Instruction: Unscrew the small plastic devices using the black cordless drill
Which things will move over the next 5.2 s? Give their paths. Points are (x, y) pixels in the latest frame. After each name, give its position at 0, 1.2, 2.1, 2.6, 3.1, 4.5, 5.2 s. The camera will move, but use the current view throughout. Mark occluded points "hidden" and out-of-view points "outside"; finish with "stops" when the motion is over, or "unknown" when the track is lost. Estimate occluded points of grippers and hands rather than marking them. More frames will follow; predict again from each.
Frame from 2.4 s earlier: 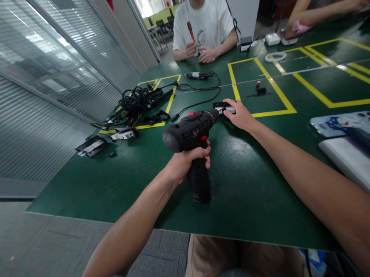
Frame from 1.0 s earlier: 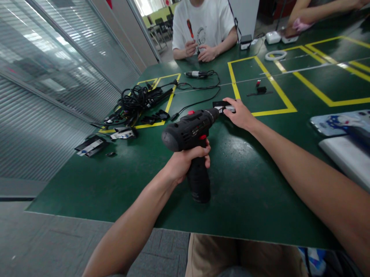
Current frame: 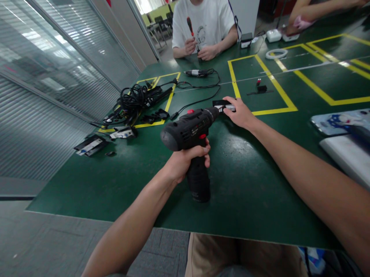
black cordless drill: (192, 138) (192, 138) (192, 138) (192, 139) (191, 139) (193, 146) (194, 145)

